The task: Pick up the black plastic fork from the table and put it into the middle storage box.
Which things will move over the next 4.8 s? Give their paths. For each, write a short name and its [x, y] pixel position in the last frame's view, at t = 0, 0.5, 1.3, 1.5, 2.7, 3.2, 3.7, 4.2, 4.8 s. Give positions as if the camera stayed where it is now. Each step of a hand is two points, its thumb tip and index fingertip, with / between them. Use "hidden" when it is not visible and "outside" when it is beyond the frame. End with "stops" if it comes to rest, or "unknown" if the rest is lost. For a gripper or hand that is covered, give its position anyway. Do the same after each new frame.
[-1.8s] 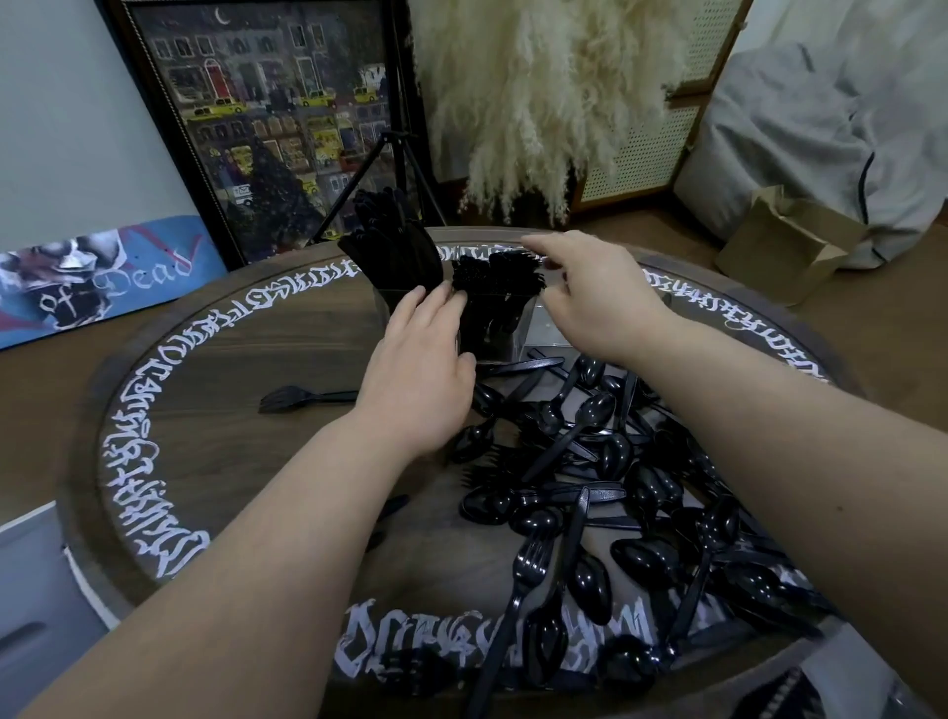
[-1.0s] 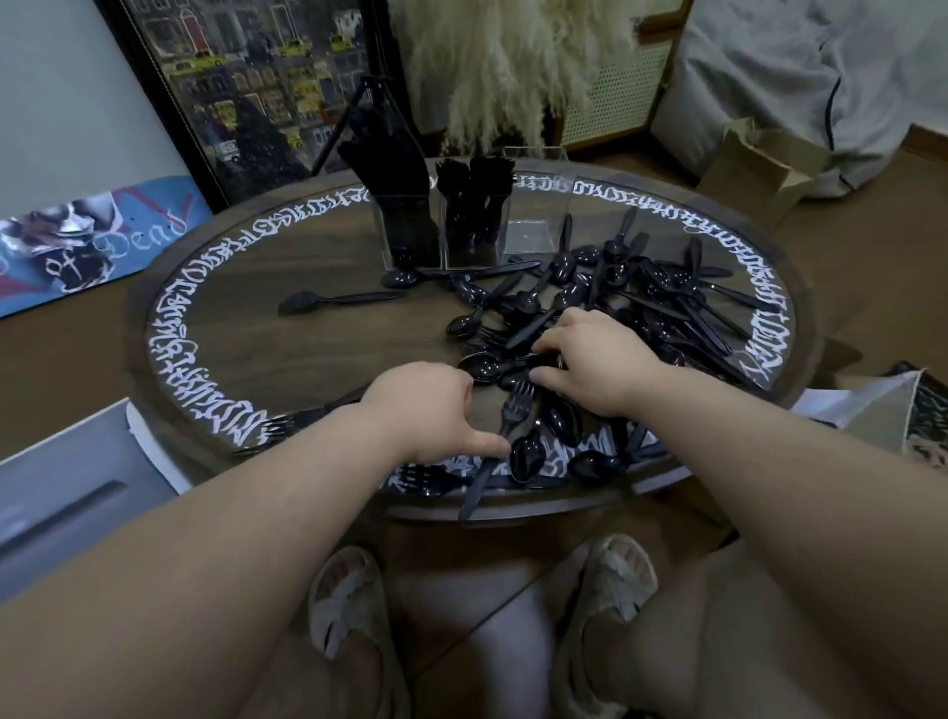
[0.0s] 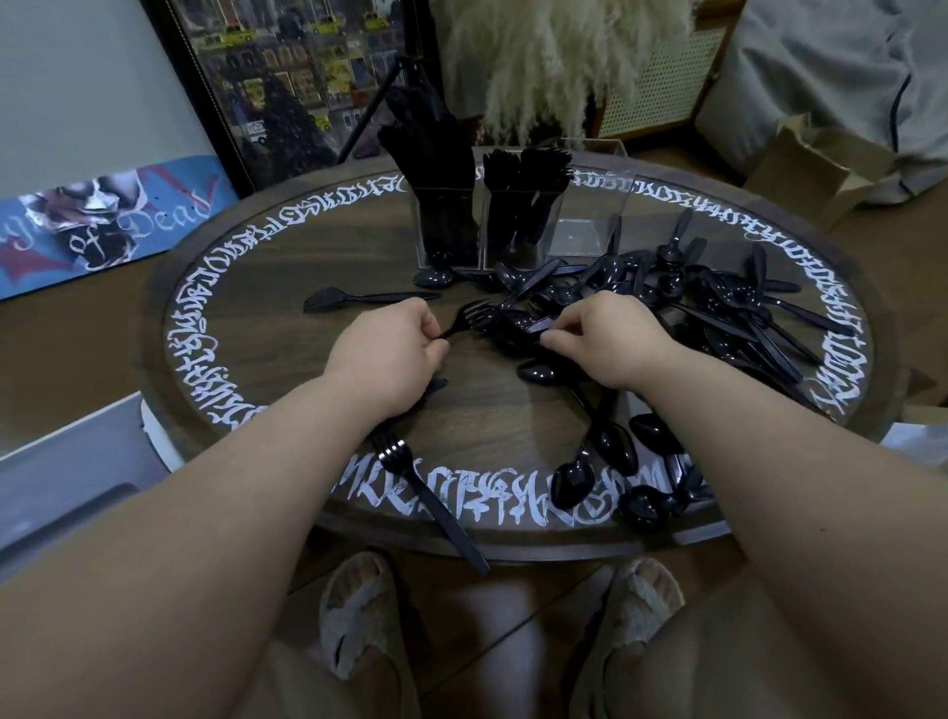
black plastic fork: [456, 323] [487, 316] [525, 296] [505, 296] [418, 253] [392, 281] [335, 285] [439, 312] [437, 306]
black plastic fork: hidden hidden [485, 377] [485, 377] [485, 377] [454, 367] [464, 279] [435, 250] [437, 300]
left hand: [446, 337]/[435, 335] [485, 343]/[483, 307] [517, 290]/[520, 298] [487, 291]/[483, 297] [367, 233]/[370, 228] [350, 253]/[350, 247] [308, 236]/[326, 229] [436, 272]/[445, 250] [436, 262]/[449, 244]
right hand: [544, 332]/[551, 337] [578, 329]/[574, 332] [563, 313]/[564, 320] [567, 316]/[556, 317] [568, 323]/[553, 319] [474, 333]/[501, 338] [475, 303]/[487, 315] [444, 304]/[455, 307] [456, 297]/[450, 314]

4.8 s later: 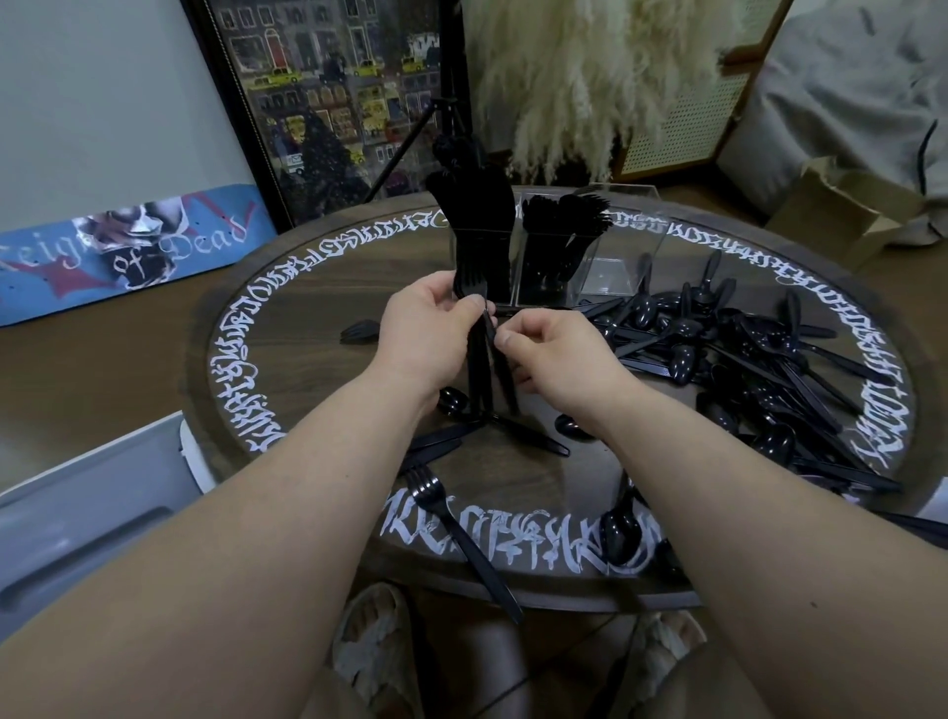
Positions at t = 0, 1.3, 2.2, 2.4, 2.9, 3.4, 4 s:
black plastic fork: [461, 540] [461, 540] [414, 363] [383, 384] [411, 349] hidden hidden
black plastic fork: [476, 344] [298, 345] [277, 349] [257, 335] [306, 344] [440, 369] [489, 366]
black plastic fork: [441, 434] [441, 434] [441, 434] [352, 409] [369, 352] hidden hidden
left hand: [476, 301]/[491, 285] [306, 351]/[315, 371] [305, 346]/[305, 375] [279, 335]/[287, 372] [328, 342]/[342, 358] [453, 334]/[465, 357] [504, 330]/[509, 370]
right hand: [494, 335]/[489, 353] [447, 361]/[450, 363] [403, 357]/[403, 360] [403, 400]/[401, 386] [390, 372]/[414, 371] [435, 390]/[466, 401] [529, 325]/[534, 324]

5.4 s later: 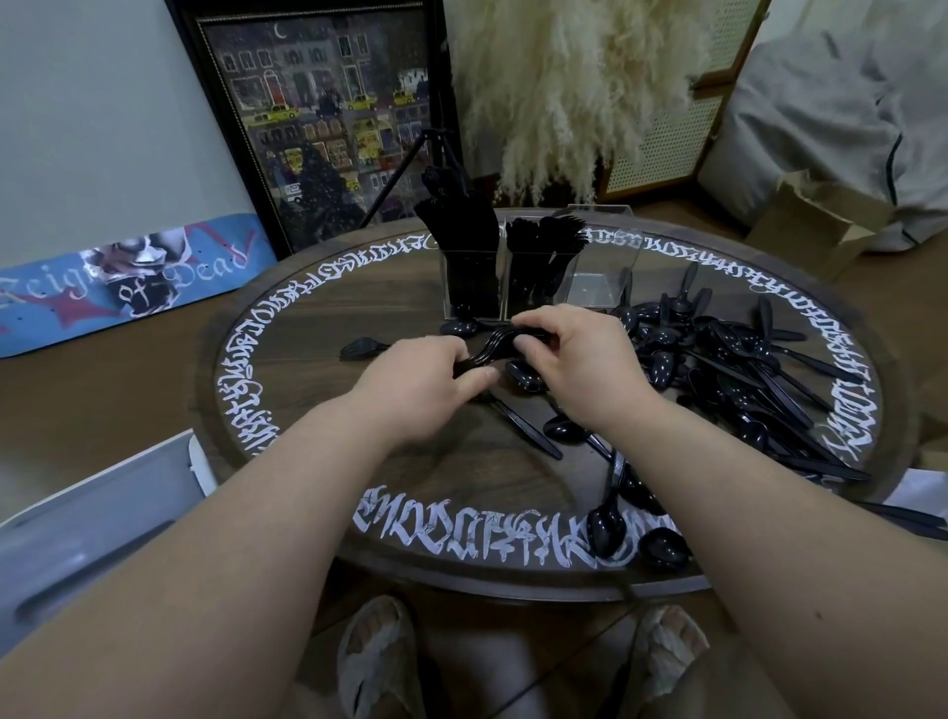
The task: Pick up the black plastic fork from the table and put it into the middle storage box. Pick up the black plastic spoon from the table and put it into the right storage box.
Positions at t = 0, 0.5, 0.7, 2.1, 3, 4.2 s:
black plastic fork: [367, 350] [367, 350] [367, 350] [367, 350] [367, 350] [452, 326]
black plastic fork: [481, 356] [513, 332] [551, 294] [520, 236] hidden hidden
left hand: [495, 364]/[465, 385] [505, 340]/[476, 364] [522, 314]/[507, 294] [475, 266]/[442, 259] [376, 373]/[348, 326] [438, 313]/[442, 293]
right hand: [516, 332]/[509, 309] [557, 313]/[543, 283] [605, 273]/[583, 252] [521, 240]/[515, 188] [500, 359]/[486, 341] [556, 346]/[548, 318]

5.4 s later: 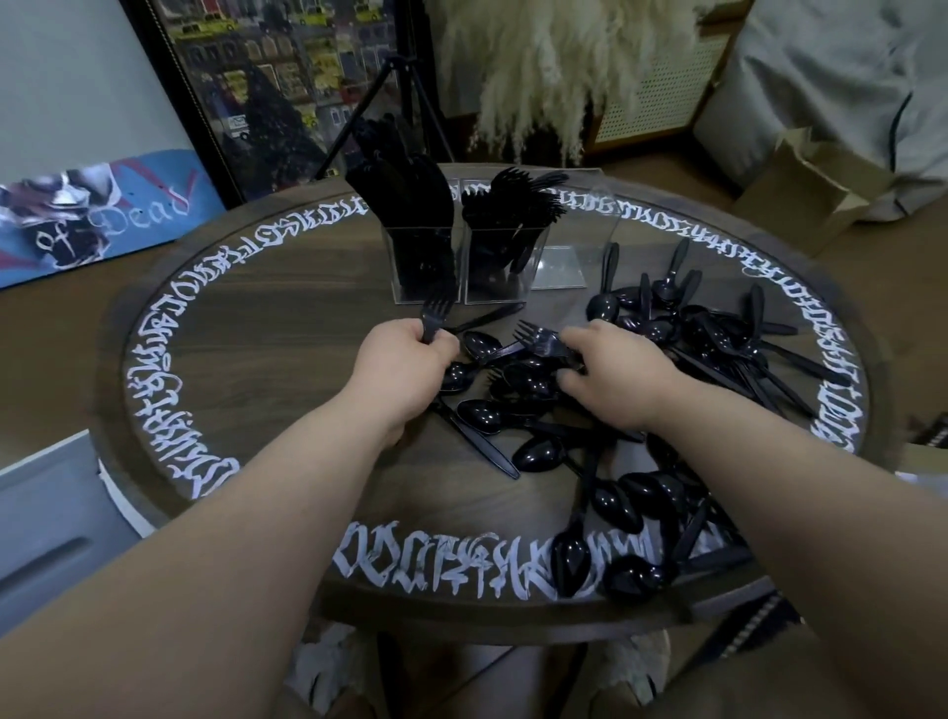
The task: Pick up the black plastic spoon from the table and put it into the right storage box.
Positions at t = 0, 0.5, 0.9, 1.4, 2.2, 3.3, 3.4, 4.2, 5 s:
black plastic fork: [431, 326] [507, 351] [493, 333] [529, 349] [541, 330] [574, 304] [577, 310] [595, 362] [658, 244]
black plastic fork: [551, 345] [575, 360] [586, 365] [596, 369] [581, 373] [606, 338] [595, 349] hidden hidden
left hand: [450, 336]/[451, 359] [509, 372]/[510, 367] [500, 339]/[493, 352] [527, 377]/[528, 366] [528, 337]/[520, 366] [549, 320]/[566, 350] [555, 330]/[570, 357] [570, 324]/[582, 367] [483, 264]/[483, 227]
right hand: [556, 365]/[563, 362] [579, 383]/[590, 393] [593, 393]/[595, 395] [586, 405]/[611, 401] [585, 408]/[614, 405] [600, 323]/[597, 332] [593, 326]/[600, 330] [605, 321]/[609, 323] [723, 217]/[712, 184]

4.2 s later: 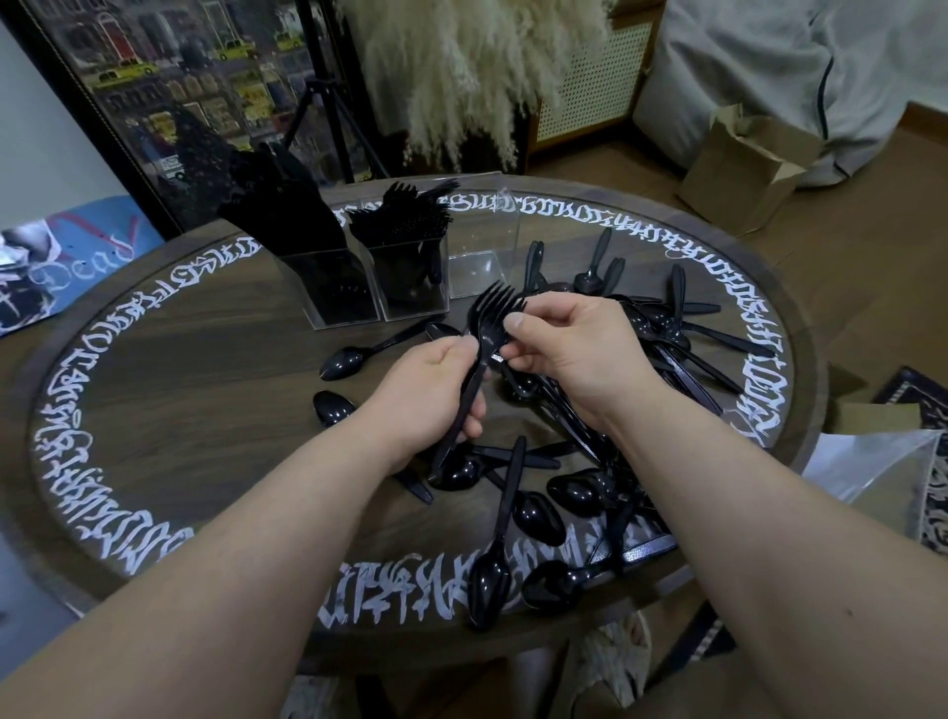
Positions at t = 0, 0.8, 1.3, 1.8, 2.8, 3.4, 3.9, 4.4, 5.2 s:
black plastic fork: [474, 371] [494, 260] [369, 170] hidden hidden hidden hidden hidden hidden
black plastic spoon: [498, 541] [498, 541] [498, 541] [498, 541] [498, 541] [498, 541] [498, 541] [498, 541] [486, 498]
left hand: [470, 331]/[488, 373] [366, 283]/[366, 245] [344, 292]/[341, 231] [356, 308]/[351, 249] [354, 313]/[351, 252] [346, 314]/[345, 252] [348, 314]/[347, 251] [352, 354]/[356, 289] [527, 551]/[502, 435]
right hand: [505, 324]/[506, 326] [582, 210]/[560, 180] [373, 103]/[359, 95] [479, 178]/[439, 146] [391, 251]/[393, 186] [376, 260]/[402, 133] [390, 245]/[373, 171] [459, 293]/[455, 194] [615, 500]/[623, 405]

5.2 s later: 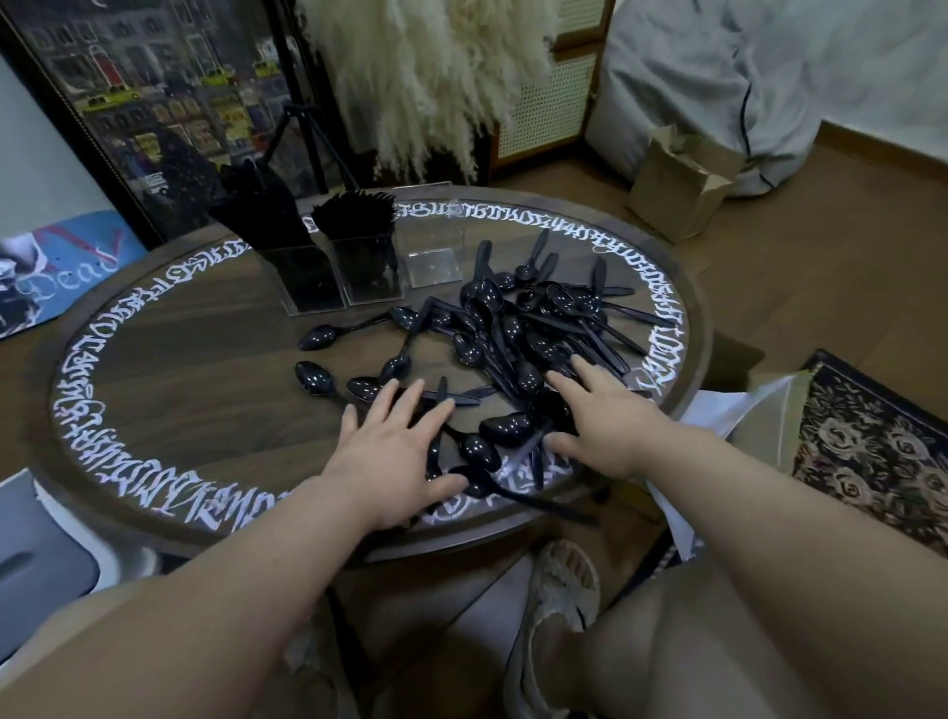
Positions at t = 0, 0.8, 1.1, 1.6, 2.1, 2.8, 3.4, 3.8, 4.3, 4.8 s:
black plastic spoon: [437, 437] [467, 423] [470, 430] [430, 429] hidden hidden hidden hidden hidden hidden
black plastic spoon: [511, 495] [474, 487] [488, 470] hidden hidden hidden hidden hidden hidden hidden
black plastic spoon: hidden [591, 424] [588, 415] [537, 344] [482, 352] [493, 311] [442, 324] [451, 304] [478, 296] [475, 291]
black plastic spoon: hidden hidden hidden hidden hidden [398, 355] [404, 337] [416, 333] [426, 361] [439, 308]
left hand: [469, 475]/[450, 390] [481, 448]/[466, 367] [490, 453]/[483, 379] [423, 394]/[428, 367] [407, 424]/[398, 378] [401, 352]/[405, 359] [427, 345]/[438, 363] [409, 351]/[422, 368] [405, 352]/[432, 358] [415, 342]/[437, 372]
right hand: [539, 436]/[548, 365] [582, 425]/[594, 377] [602, 419]/[607, 414] [537, 350]/[553, 352] [486, 383]/[498, 370] [462, 351]/[472, 331] [409, 383]/[414, 362] [426, 326]/[429, 336] [446, 317]/[446, 317] [441, 298]/[460, 327]

